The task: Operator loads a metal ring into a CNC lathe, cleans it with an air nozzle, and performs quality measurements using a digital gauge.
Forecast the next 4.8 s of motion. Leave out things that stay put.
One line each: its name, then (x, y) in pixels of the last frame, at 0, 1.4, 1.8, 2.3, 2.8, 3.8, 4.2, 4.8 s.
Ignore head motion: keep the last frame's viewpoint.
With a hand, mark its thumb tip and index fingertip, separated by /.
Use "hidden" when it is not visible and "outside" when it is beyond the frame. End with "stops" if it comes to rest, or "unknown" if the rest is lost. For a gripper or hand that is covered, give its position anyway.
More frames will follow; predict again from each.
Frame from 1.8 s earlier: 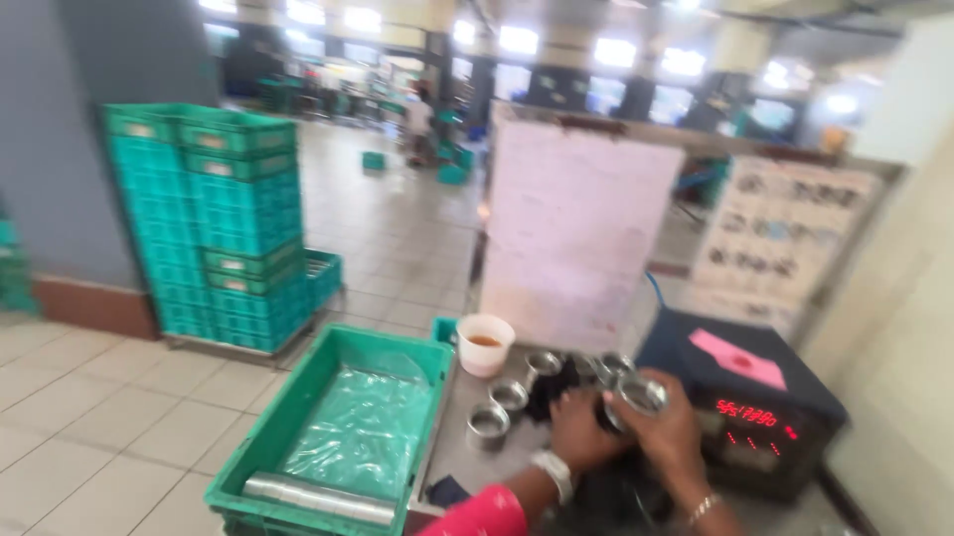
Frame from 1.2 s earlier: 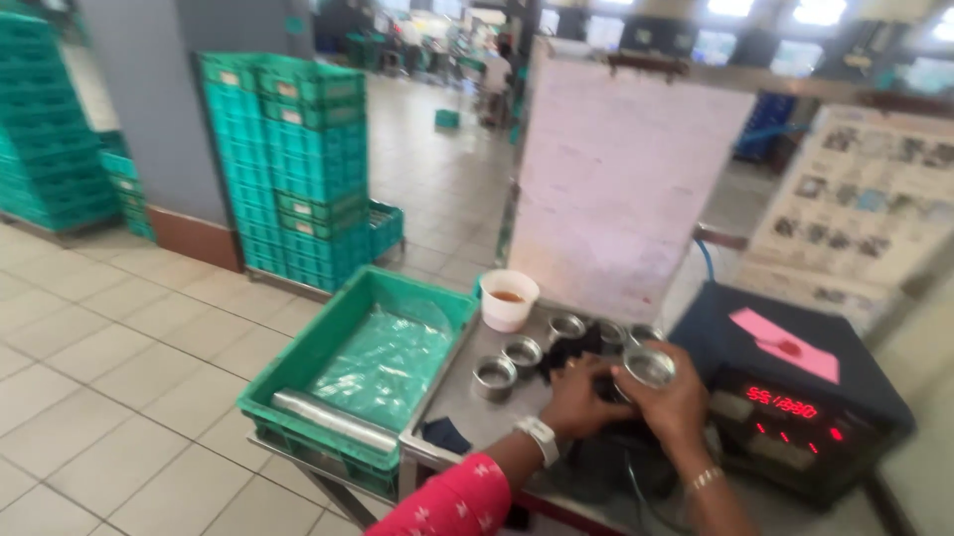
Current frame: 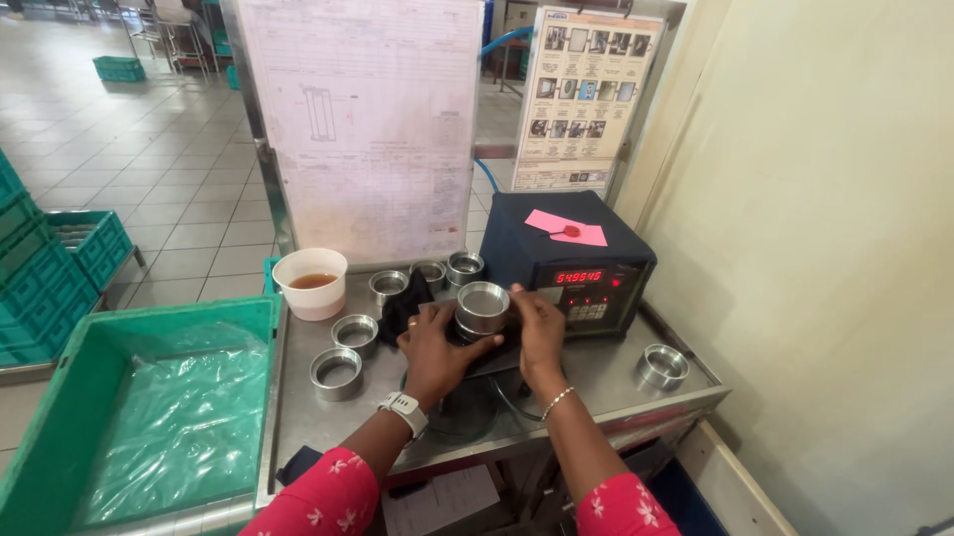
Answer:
machined steel ring: (481, 307) (483, 305) (492, 278) (375, 346) (362, 345) hidden hidden hidden
left hand: (500, 343)/(457, 307) (485, 345)/(456, 306) (370, 374)/(365, 329) (351, 372)/(331, 326) (352, 384)/(335, 332) unknown
right hand: (515, 291)/(510, 299) (472, 312)/(511, 283) (456, 297)/(492, 263) (358, 368)/(390, 323) (351, 381)/(372, 321) unknown

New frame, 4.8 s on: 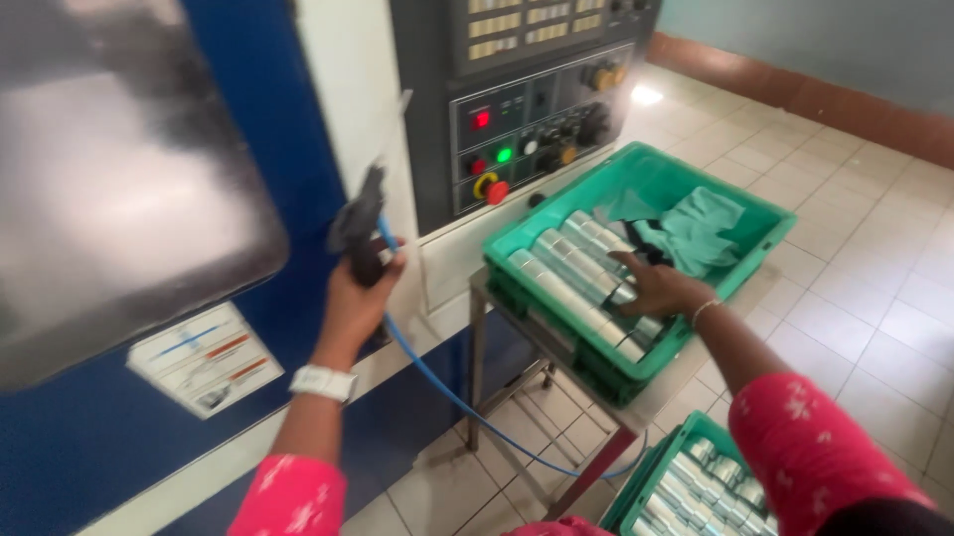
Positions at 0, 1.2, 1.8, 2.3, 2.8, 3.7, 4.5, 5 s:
black air gun with blue hose: (362, 231) outside outside outside outside (4, 305) (3, 298) outside
shiny metal ring blank: (626, 298) (214, 296) (181, 253) (3, 263) outside (214, 313) (199, 315) (165, 305)
blue sliding lathe door with window: (171, 238) outside outside stops
left hand: (406, 259)/(399, 248) outside outside outside outside (2, 342)/outside (0, 334)/outside outside
right hand: (616, 314)/(613, 254) (242, 251)/(227, 319) (177, 232)/(171, 236) outside outside (199, 295)/(199, 307) (184, 294)/(190, 315) (142, 290)/(157, 306)

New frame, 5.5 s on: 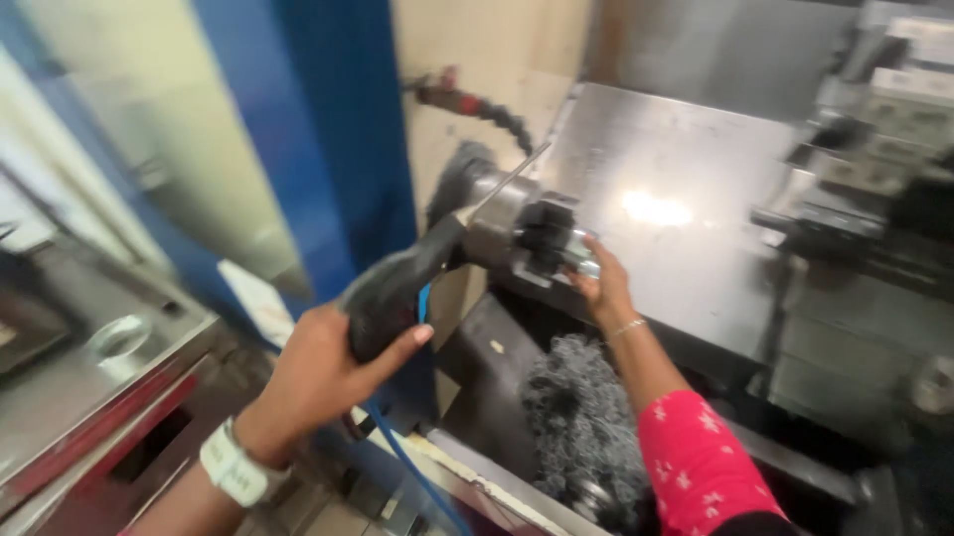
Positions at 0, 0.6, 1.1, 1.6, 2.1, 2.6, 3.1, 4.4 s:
black air gun with blue hose: (395, 290) (358, 288) (344, 290) (337, 296) (339, 290) (348, 261) (333, 296) outside
shiny metal ring blank: (583, 255) (566, 259) (564, 253) (568, 251) (568, 254) (561, 234) hidden hidden
machined steel ring: hidden hidden hidden hidden hidden hidden (568, 310) outside
blue sliding lathe door with window: (261, 186) (261, 186) (261, 186) (261, 186) (261, 186) (261, 186) (261, 186) (483, 382)
left hand: (424, 334)/(406, 294) (392, 336)/(375, 278) (388, 336)/(368, 282) (384, 338)/(366, 296) (386, 336)/(369, 300) (390, 311)/(376, 292) (372, 340)/(371, 312) outside
right hand: (588, 237)/(584, 240) (572, 240)/(568, 249) (570, 246)/(573, 252) (568, 246)/(575, 251) (571, 243)/(574, 248) (562, 237)/(558, 237) (589, 285)/(583, 292) outside

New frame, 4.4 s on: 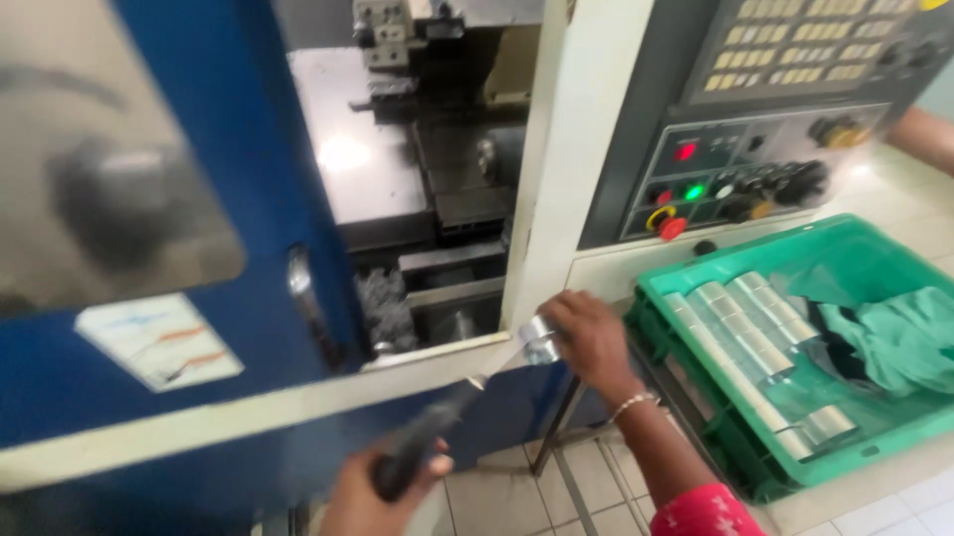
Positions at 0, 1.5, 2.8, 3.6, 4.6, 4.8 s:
black air gun with blue hose: (417, 442) (443, 488) (394, 472) (402, 462) (364, 455) (368, 468)
machined steel ring: (540, 341) (547, 366) (544, 385) (564, 390) (535, 379) (567, 375)
blue sliding lathe door with window: (142, 208) (324, 224) stops
left hand: (446, 464)/(432, 442) (462, 506)/(438, 490) (411, 498)/(376, 513) (421, 481)/(399, 469) (386, 474)/(371, 468) (384, 494)/(363, 494)
right hand: (556, 329)/(545, 315) (549, 353)/(534, 342) (523, 370)/(531, 345) (535, 339)/(535, 357) (511, 342)/(536, 357) (556, 333)/(559, 350)

